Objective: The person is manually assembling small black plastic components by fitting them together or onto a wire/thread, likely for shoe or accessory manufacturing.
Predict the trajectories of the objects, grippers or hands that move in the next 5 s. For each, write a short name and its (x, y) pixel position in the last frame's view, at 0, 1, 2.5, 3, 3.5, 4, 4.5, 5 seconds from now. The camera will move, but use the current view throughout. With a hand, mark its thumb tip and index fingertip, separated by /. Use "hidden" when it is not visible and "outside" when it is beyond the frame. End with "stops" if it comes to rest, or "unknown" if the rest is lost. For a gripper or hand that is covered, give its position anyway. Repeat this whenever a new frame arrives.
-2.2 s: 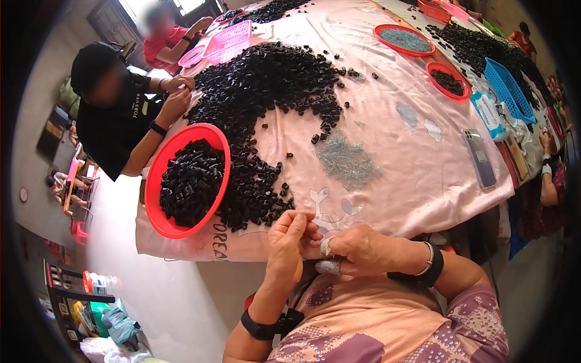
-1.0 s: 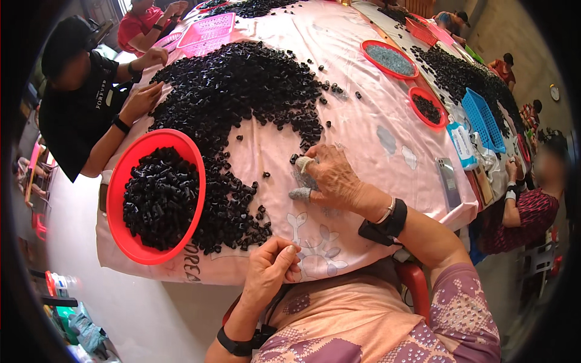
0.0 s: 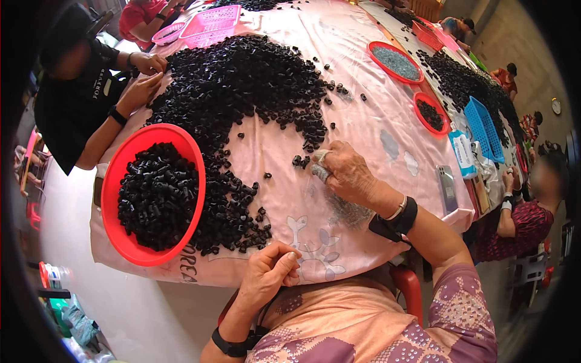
left hand: (293, 254)/(299, 257) (298, 254)/(303, 255) (292, 254)/(293, 249) (274, 258)/(264, 258) (240, 245)/(230, 234) (269, 250)/(265, 242) (269, 251)/(266, 241) (278, 253)/(271, 231)
right hand: (319, 169)/(320, 162) (321, 190)/(310, 183) (287, 183)/(283, 179) (303, 186)/(293, 179) (261, 189)/(251, 179) (236, 187)/(219, 183) (282, 186)/(278, 184) (263, 198)/(256, 192)

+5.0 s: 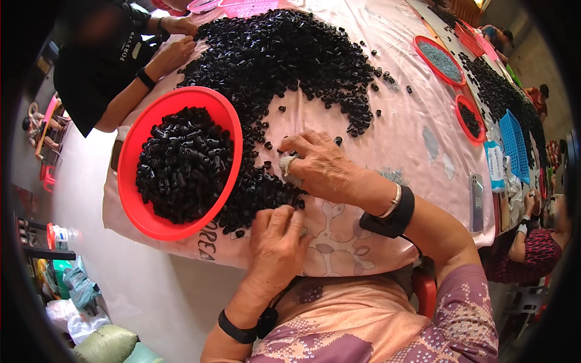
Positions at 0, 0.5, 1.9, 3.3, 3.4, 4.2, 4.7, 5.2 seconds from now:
large red bowl of black plastic parts: (181, 163) (181, 163) (181, 163) (229, 165) (227, 164) (227, 163) (220, 163) (222, 165)
left hand: (305, 239)/(302, 215) (283, 229)/(280, 206) (252, 217)/(247, 202) (218, 228)/(235, 228) (219, 225)/(233, 226) (217, 229)/(234, 230) (227, 228)/(255, 229) (318, 235)/(323, 230)
right hand: (298, 178)/(290, 170) (292, 185)/(281, 177) (280, 177)/(263, 170) (312, 192)/(302, 170) (329, 188)/(318, 166) (354, 189)/(350, 176) (361, 190)/(361, 182) (337, 179)/(333, 173)

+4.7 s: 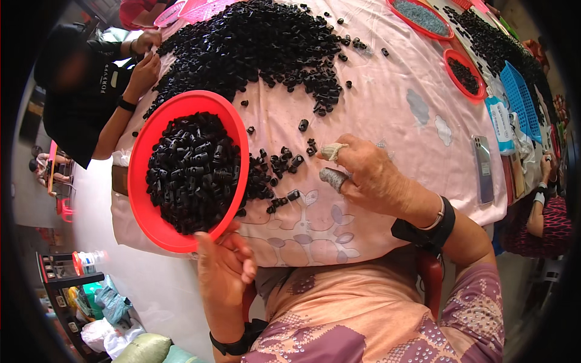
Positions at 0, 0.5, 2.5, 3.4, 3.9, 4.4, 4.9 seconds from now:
small black plastic barrel: hidden hidden (288, 229) (288, 222) (300, 230) (291, 228) (298, 229)
left hand: (203, 230)/(230, 228) (292, 227)/(301, 220) (288, 235)/(292, 229) (288, 226)/(291, 218) (299, 236)/(302, 222) (289, 229)/(291, 219) (294, 232)/(293, 224)
right hand: (337, 174)/(335, 165) (311, 165)/(306, 159) (389, 196)/(388, 183) (324, 235)/(316, 226) (306, 227)/(301, 212) (313, 223)/(313, 210) (306, 227)/(305, 214)

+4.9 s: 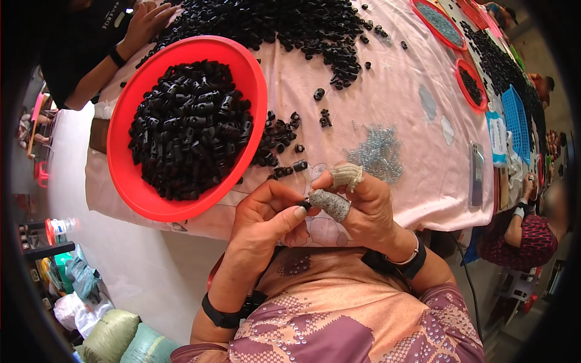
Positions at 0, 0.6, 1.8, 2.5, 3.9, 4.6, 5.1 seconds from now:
small black plastic barrel: (305, 203) (302, 198) (296, 197) (285, 190) (297, 197) stops
left hand: (301, 207)/(299, 198) (298, 203)/(295, 195) (295, 199)/(295, 191) (280, 193)/(284, 183) (295, 201)/(297, 191) (300, 201)/(302, 191) (298, 201)/(302, 196)
right hand: (315, 202)/(316, 188) (323, 207)/(308, 189) (323, 206)/(308, 190) (332, 165)/(323, 150) (311, 198)/(307, 181) (314, 199)/(308, 184) (310, 204)/(307, 186)

